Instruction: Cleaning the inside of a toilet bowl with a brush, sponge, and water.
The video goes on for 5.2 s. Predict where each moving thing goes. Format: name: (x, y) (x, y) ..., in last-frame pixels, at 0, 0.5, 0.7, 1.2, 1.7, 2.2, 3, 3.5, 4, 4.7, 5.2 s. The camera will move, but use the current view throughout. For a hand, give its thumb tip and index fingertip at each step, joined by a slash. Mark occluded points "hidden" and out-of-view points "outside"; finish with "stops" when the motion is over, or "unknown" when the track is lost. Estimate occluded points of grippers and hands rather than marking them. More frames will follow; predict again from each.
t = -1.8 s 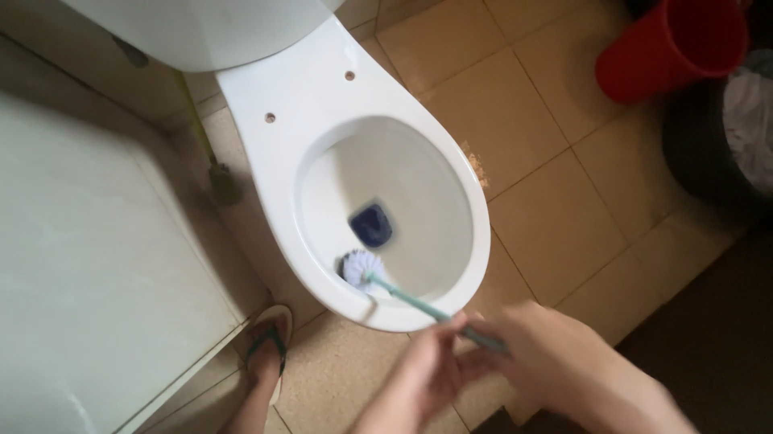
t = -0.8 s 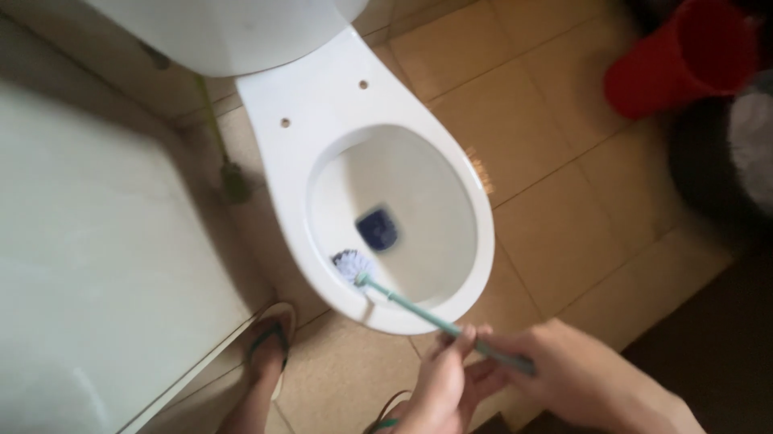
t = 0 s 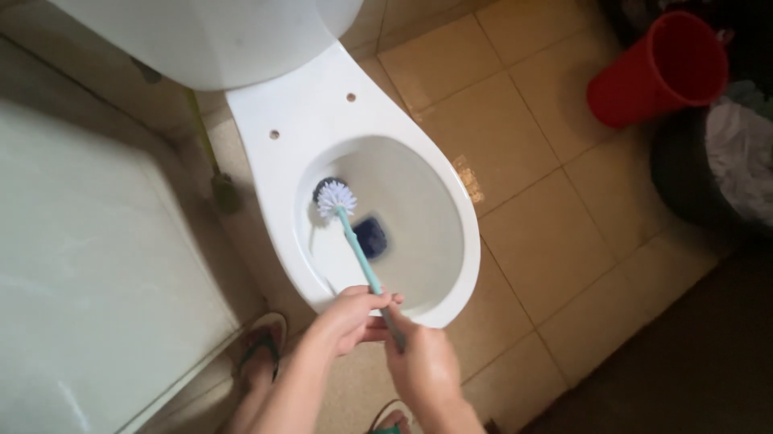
mint-green toilet brush with white bristles: (358, 251) (367, 265) (367, 262) (379, 258) (372, 258) (377, 245) (383, 272) (375, 256) (372, 252) (371, 245) (372, 244)
left hand: (390, 293)/(396, 295) (387, 299)/(375, 289) (382, 300)/(382, 283) (412, 306)/(419, 271) (383, 285)/(391, 262) (387, 272)/(391, 259) (411, 307)/(404, 314) (380, 284)/(383, 283) (372, 272)/(381, 264) (399, 279)/(399, 278) (393, 271)/(401, 275)
right hand: (395, 338)/(390, 307) (390, 328)/(389, 319) (386, 317)/(387, 312) (398, 291)/(412, 281) (379, 275)/(385, 272) (382, 247)/(385, 252) (405, 347)/(415, 315) (392, 296)/(396, 290) (382, 268)/(384, 267) (396, 283)/(394, 288) (402, 289)/(399, 284)

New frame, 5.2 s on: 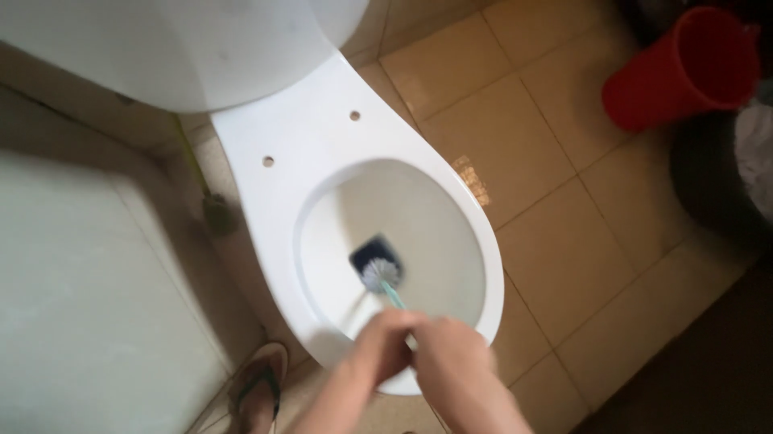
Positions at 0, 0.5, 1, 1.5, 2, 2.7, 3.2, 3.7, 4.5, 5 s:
mint-green toilet brush with white bristles: (391, 294) (407, 307) (392, 298) (387, 296) (380, 283) (411, 303) (394, 296) (388, 296) (405, 304) (402, 306)
left hand: (414, 323)/(422, 327) (448, 354)/(450, 363) (414, 345)/(412, 349) (389, 329)/(389, 331) (389, 305)/(394, 310) (467, 355)/(456, 370) (438, 347)/(436, 350) (409, 360)/(403, 348) (394, 341)/(409, 309) (410, 348)/(419, 333)
right hand: (428, 351)/(423, 343) (462, 375)/(455, 373) (422, 354)/(417, 352) (410, 348)/(404, 338) (402, 308)/(401, 307) (463, 382)/(462, 364) (466, 372)/(460, 360) (429, 388)/(430, 369) (428, 330)/(423, 332) (415, 353)/(418, 340)

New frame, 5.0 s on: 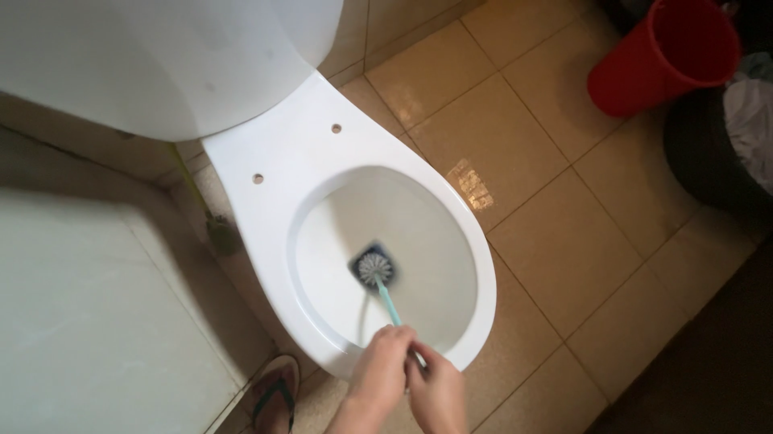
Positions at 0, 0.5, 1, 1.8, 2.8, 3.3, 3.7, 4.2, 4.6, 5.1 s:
mint-green toilet brush with white bristles: (390, 306) (386, 310) (388, 306) (409, 344) (413, 309) (415, 295) (439, 319) (399, 309) (380, 295) (380, 318)
left hand: (402, 348)/(410, 331) (409, 337)/(422, 351) (407, 333)/(412, 339) (438, 394)/(441, 357) (474, 340)/(469, 345) (485, 335)/(475, 333) (500, 347)/(496, 353) (436, 343)/(435, 347) (391, 325)/(398, 304) (390, 342)/(394, 340)
right hand: (407, 353)/(411, 339) (409, 354)/(408, 345) (410, 354)/(405, 346) (471, 409)/(464, 398) (501, 371)/(466, 348) (513, 362)/(484, 329) (533, 376)/(518, 360) (455, 367)/(445, 363) (408, 333)/(400, 329) (386, 375)/(393, 348)

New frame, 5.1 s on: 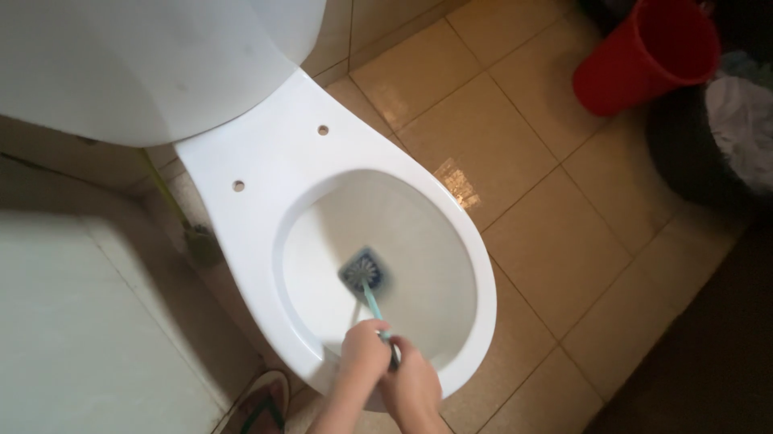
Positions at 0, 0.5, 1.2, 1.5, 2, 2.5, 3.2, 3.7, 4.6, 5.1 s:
mint-green toilet brush with white bristles: (374, 309) (381, 303) (393, 308) (385, 296) (377, 316) (415, 352) (401, 329) (378, 310) (357, 307) (343, 309)
left hand: (384, 333)/(388, 331) (386, 325)/(397, 327) (378, 314)/(384, 309) (380, 315)/(382, 303) (386, 333)/(369, 325) (434, 366)/(440, 352) (389, 356)/(383, 317) (400, 356)/(402, 313) (381, 359)/(384, 351) (353, 326)/(342, 305)
right hand: (382, 364)/(389, 338) (390, 332)/(398, 319) (435, 345)/(420, 341) (415, 336)/(404, 324) (413, 385)/(387, 365) unknown

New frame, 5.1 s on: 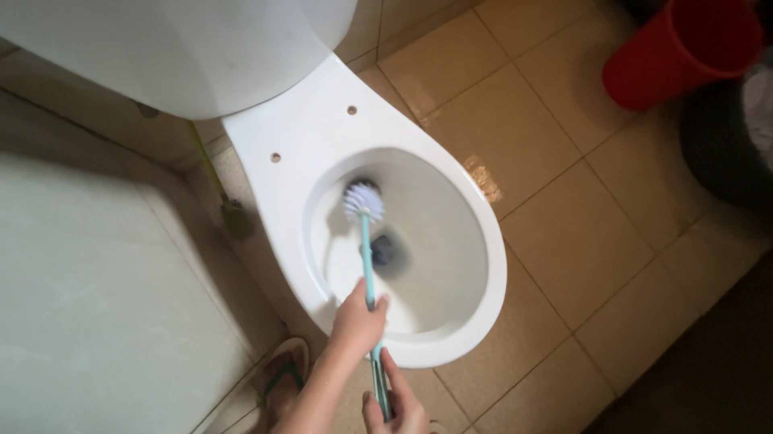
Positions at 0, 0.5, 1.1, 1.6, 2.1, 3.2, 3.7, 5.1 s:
mint-green toilet brush with white bristles: (368, 282) (426, 347) (391, 286) (422, 281) (414, 287) (463, 330) (398, 280) (428, 248)
left hand: (377, 297)/(368, 278) (456, 348)/(462, 352) (416, 298)/(413, 305) (423, 305)/(421, 294) (410, 299)/(407, 301) (486, 340)/(496, 350) (420, 299)/(425, 303) (464, 266)/(471, 251)
right hand: (379, 397)/(395, 352) (528, 419)/(481, 378) (464, 389)/(442, 337) (382, 373)/(413, 341) (367, 356)/(397, 340) (530, 414)/(504, 369) (439, 356)/(417, 319) (508, 277)/(499, 264)

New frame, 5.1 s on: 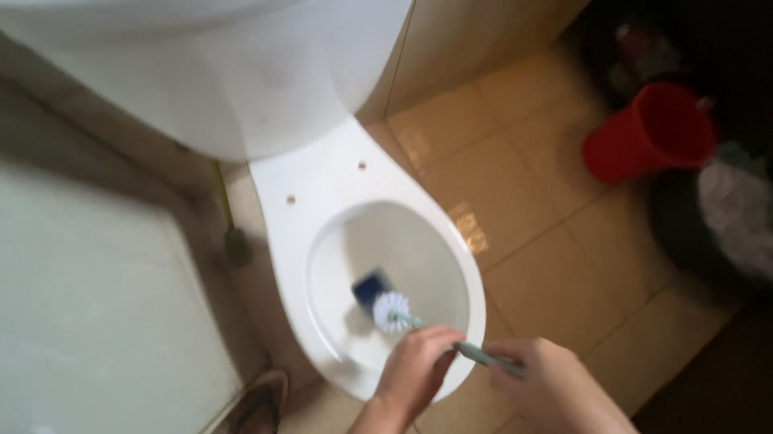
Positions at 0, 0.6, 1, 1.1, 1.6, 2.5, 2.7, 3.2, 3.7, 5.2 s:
mint-green toilet brush with white bristles: (423, 327) (500, 335) (445, 307) (439, 348) (167, 267) (146, 147) (158, 151) (172, 164) (144, 149) hidden
left hand: (454, 348)/(462, 335) (502, 344)/(512, 323) (479, 291)/(476, 267) (470, 280)/(471, 251) (197, 181)/(200, 135) (148, 153)/(152, 155) (160, 157)/(165, 160) (172, 167)/(182, 168) (162, 153)/(138, 150) unknown
right hand: (496, 368)/(487, 352) (533, 348)/(535, 333) (501, 323)/(519, 281) (491, 318)/(510, 264) (96, 180)/(100, 98) (192, 178)/(140, 135) (196, 176)/(149, 137) (199, 183)/(165, 152) (172, 152)/(154, 129) unknown

